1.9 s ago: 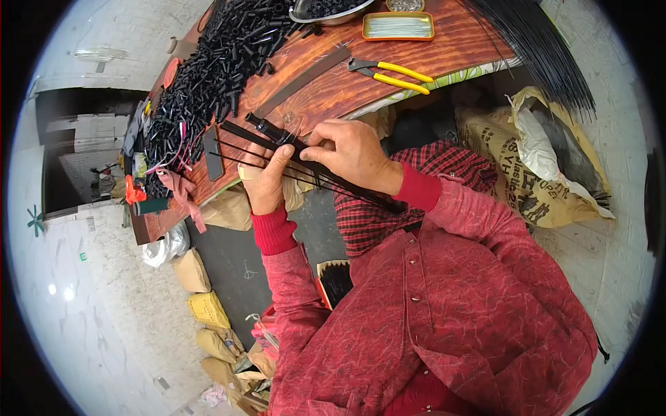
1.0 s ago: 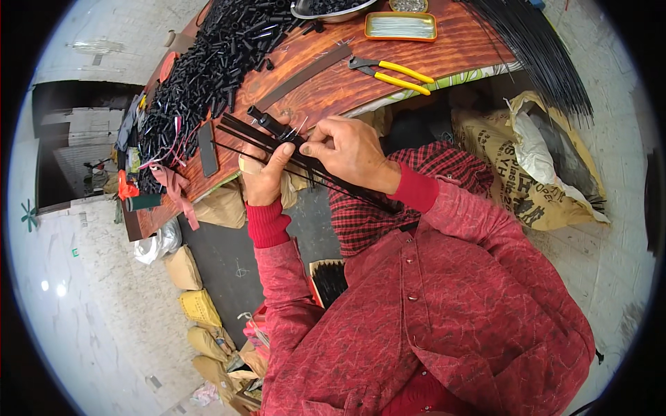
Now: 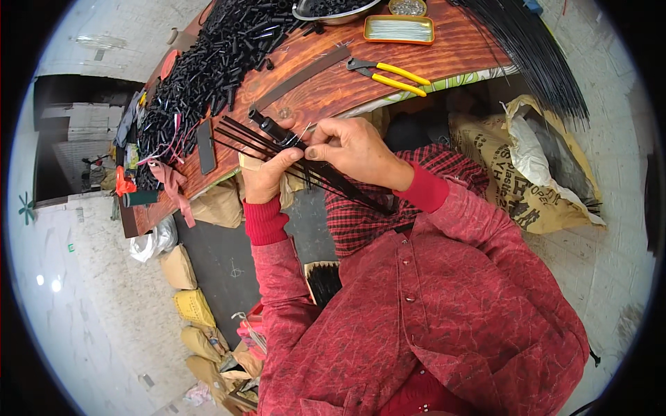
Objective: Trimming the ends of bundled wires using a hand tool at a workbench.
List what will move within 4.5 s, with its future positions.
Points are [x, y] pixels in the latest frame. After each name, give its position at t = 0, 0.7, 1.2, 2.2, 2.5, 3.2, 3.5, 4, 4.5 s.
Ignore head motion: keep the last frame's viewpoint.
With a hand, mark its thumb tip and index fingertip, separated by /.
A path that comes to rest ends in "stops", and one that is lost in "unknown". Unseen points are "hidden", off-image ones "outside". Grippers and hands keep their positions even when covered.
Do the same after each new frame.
bundle of black umbrella ribs with wired hub: [299, 161] [298, 160] [298, 156] [301, 156] [304, 154] [308, 153] stops
left hand: [299, 150]/[288, 121] [303, 143]/[289, 117] [302, 141]/[288, 118] [306, 148]/[293, 121] [308, 144]/[296, 118] [310, 140]/[299, 117] [312, 130]/[299, 110] [313, 142]/[303, 116] [313, 139]/[302, 117]
right hand: [309, 153]/[318, 147] [308, 149]/[317, 142] [311, 145]/[321, 137] [325, 144]/[321, 133] [317, 152]/[321, 140] [328, 141]/[323, 132] [326, 130]/[329, 123] [337, 128]/[338, 125] [322, 137]/[321, 126]

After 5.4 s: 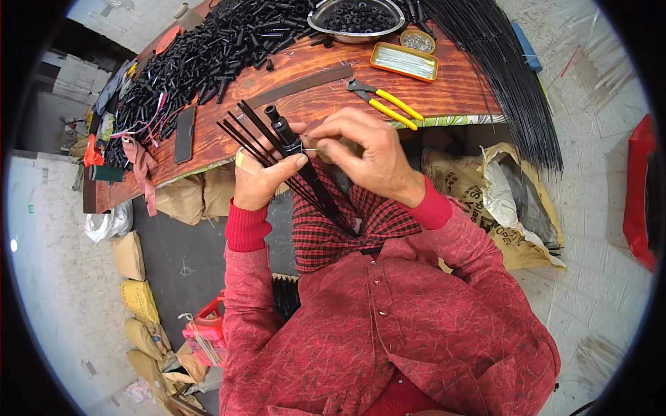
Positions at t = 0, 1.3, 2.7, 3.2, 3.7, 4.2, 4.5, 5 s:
bundle of black umbrella ribs with wired hub: [299, 166] [301, 163] [291, 168] [287, 169] [278, 165] [280, 166] [278, 166] [274, 170]
yellow-handled cutting pliers: [382, 101] [355, 121] [349, 134] [339, 134] [326, 136] [307, 135] [307, 133] [303, 139]
left hand: [302, 160]/[299, 127] [307, 153]/[306, 120] [298, 165]/[298, 137] [293, 167]/[291, 139] [281, 156]/[275, 130] [280, 155]/[274, 133] [278, 154]/[272, 130] [278, 160]/[272, 134]
right hand: [328, 144]/[320, 135] [394, 122]/[385, 111] [357, 141]/[370, 127] [344, 140]/[350, 130] [314, 163]/[308, 155] [294, 160]/[290, 153] [290, 161]/[289, 154] [287, 170]/[288, 162]

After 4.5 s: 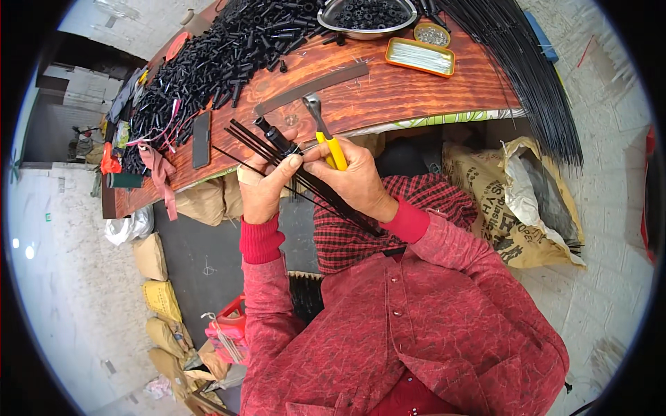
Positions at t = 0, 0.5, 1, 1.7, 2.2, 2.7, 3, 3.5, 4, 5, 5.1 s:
bundle of black umbrella ribs with wired hub: [298, 170] [294, 174] [286, 174] [282, 176] [281, 177] [282, 176] [280, 175] [278, 175] [279, 179] [290, 162] [292, 160]
yellow-handled cutting pliers: [326, 135] [323, 141] [323, 139] [316, 143] [316, 141] [315, 142] [314, 142] [312, 142] [315, 145] [366, 93] [366, 93]
left hand: [298, 158]/[290, 133] [298, 164]/[290, 137] [292, 169]/[278, 141] [283, 173]/[274, 149] [281, 175]/[269, 149] [279, 176]/[271, 149] [280, 176]/[270, 149] [278, 179]/[268, 147] [280, 179]/[272, 154] [284, 162]/[279, 137] [285, 161]/[279, 136]
right hand: [310, 164]/[309, 157] [307, 173]/[307, 164] [305, 173]/[309, 164] [296, 176]/[306, 168] [295, 177]/[306, 166] [294, 176]/[307, 166] [295, 176]/[309, 168] [293, 174]/[307, 167] [294, 180]/[309, 172] [375, 108]/[375, 91] [375, 108]/[375, 92]

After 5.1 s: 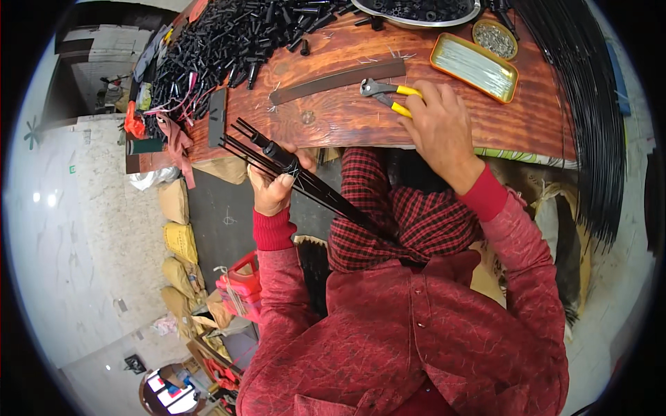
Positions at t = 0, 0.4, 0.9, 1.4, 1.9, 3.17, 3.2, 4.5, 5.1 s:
bundle of black umbrella ribs with wired hub: [299, 177] [319, 170] [320, 223] [317, 249] [319, 238] [292, 219] [291, 219] [253, 224] [252, 223]
left hand: [290, 179]/[289, 145] [307, 172]/[310, 135] [314, 211]/[316, 165] [309, 234]/[308, 191] [323, 232]/[315, 190] [289, 203]/[278, 176] [287, 203]/[277, 176] [243, 229]/[237, 202] [243, 229]/[236, 203]
right hand: [408, 118]/[411, 100] [347, 133]/[341, 119] [293, 190]/[290, 162] [285, 237]/[283, 208] [299, 215]/[303, 186] [260, 193]/[263, 172] [260, 193]/[262, 171] [268, 235]/[275, 229] [264, 232]/[274, 227]

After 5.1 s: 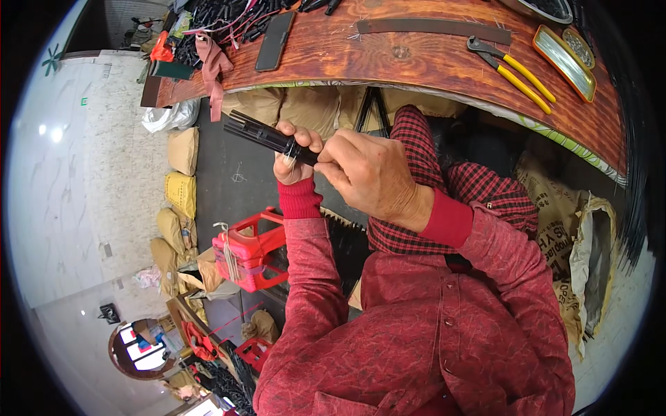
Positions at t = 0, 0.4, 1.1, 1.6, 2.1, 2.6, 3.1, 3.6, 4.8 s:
bundle of black umbrella ribs with wired hub: [303, 155] [309, 148] [323, 145] [322, 143] [314, 149] [316, 151] [316, 150] [344, 129] [359, 124]
left hand: [283, 164]/[283, 130] [293, 151]/[293, 118] [311, 135]/[306, 105] [309, 138]/[308, 108] [301, 151]/[303, 117] [298, 154]/[300, 117] [298, 152]/[301, 116] [336, 117]/[326, 95] [334, 107]/[335, 92]
right hand: [322, 167]/[340, 162] [331, 154]/[323, 139] [350, 141]/[334, 123] [350, 143]/[325, 124] [340, 156]/[324, 141] [337, 154]/[344, 147] [332, 158]/[339, 143] [354, 137]/[359, 114] [363, 127]/[364, 108]

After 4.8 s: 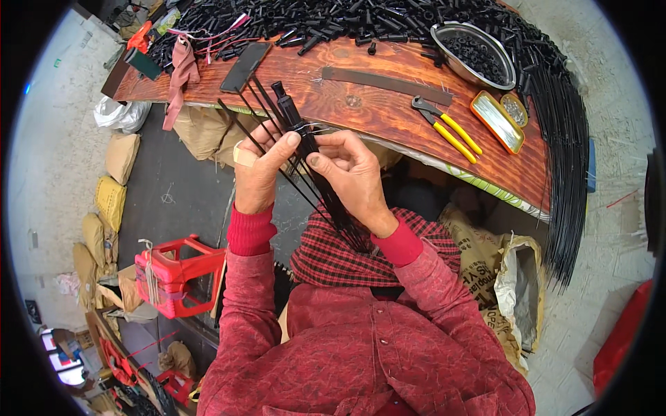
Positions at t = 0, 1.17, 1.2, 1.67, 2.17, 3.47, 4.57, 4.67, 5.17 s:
bundle of black umbrella ribs with wired hub: [307, 156] [297, 159] [297, 159] [293, 159] [292, 158] [285, 205] [317, 186] [318, 182] [322, 187]
left hand: [290, 136]/[292, 124] [279, 136]/[285, 121] [278, 136]/[285, 121] [277, 140]/[283, 119] [277, 141]/[282, 121] [262, 199]/[267, 159] [312, 168]/[307, 135] [310, 164]/[305, 133] [318, 172]/[306, 134]

